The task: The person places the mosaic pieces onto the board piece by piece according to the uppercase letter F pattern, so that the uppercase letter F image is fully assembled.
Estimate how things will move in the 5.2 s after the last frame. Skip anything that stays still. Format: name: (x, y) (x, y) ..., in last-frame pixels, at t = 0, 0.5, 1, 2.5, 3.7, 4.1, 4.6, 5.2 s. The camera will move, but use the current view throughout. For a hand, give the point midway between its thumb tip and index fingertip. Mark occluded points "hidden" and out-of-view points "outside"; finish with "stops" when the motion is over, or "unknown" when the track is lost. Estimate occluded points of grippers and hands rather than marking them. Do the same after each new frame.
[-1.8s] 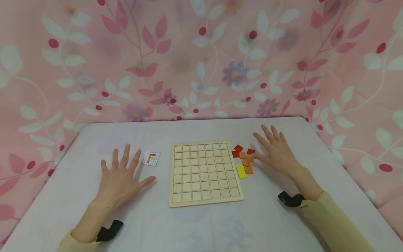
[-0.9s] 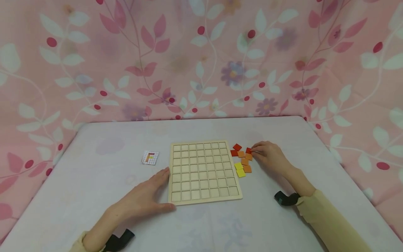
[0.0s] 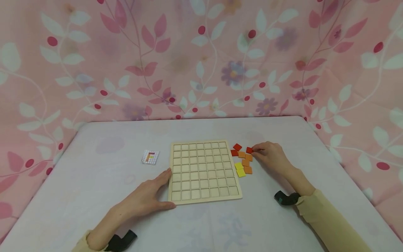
red square mosaic tile: (249, 150) (250, 150) (241, 146) (209, 150) stops
right hand: (251, 153) (252, 151) (244, 148) (210, 150) (209, 152) (210, 152) (229, 139) (238, 145)

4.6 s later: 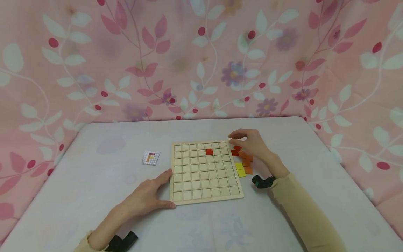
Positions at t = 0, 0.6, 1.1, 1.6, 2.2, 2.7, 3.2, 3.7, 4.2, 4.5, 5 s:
red square mosaic tile: (237, 148) (237, 146) (237, 145) (238, 145) (238, 145) (230, 142) (213, 144) (204, 147) (201, 151) stops
right hand: (229, 140) (238, 145) (238, 146) (239, 146) (239, 146) (232, 143) (214, 144) (205, 146) (202, 151) stops

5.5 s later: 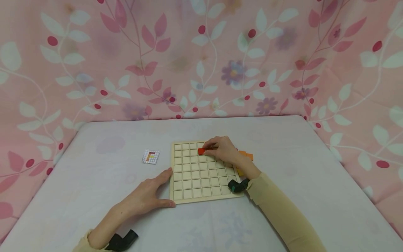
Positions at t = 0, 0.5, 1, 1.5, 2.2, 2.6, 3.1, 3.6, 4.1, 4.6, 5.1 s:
red square mosaic tile: (235, 151) (235, 151) (235, 151) (235, 151) (234, 152) (234, 152) (234, 152) (234, 149) (223, 146) (206, 148) (196, 148)
right hand: (202, 151) (217, 136) (237, 143) (235, 151) (235, 152) (235, 152) (235, 152) (235, 149) (224, 147) (206, 148) (196, 148)

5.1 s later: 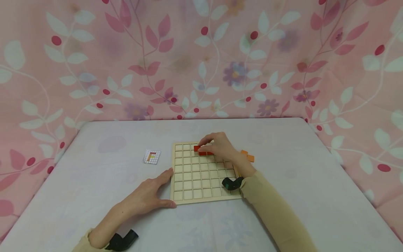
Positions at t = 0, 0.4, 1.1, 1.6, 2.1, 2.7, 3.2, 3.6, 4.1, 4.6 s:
right hand: (197, 149) (195, 151) (194, 153) (193, 153) (193, 153) (193, 152) (211, 143) (232, 144) (247, 147) (250, 155)

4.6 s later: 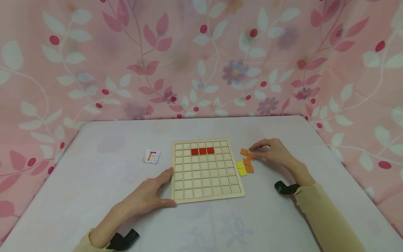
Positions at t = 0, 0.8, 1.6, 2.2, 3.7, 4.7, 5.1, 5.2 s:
orange square mosaic tile: (251, 156) (251, 154) (251, 153) (238, 148) (196, 156) stops
right hand: (250, 154) (251, 154) (252, 154) (239, 149) (196, 156) (194, 159) stops

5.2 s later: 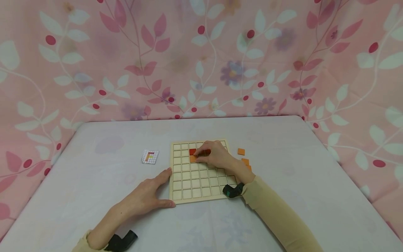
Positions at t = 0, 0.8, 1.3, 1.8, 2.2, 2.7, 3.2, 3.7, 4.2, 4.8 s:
orange square mosaic tile: (241, 151) (241, 151) (241, 151) (241, 151) (241, 151) (242, 151) (242, 151) (238, 148) (218, 150) (200, 159)
right hand: (193, 159) (236, 147) (246, 149) (244, 152) (244, 153) (244, 152) (244, 152) (241, 149) (220, 150) (201, 160)

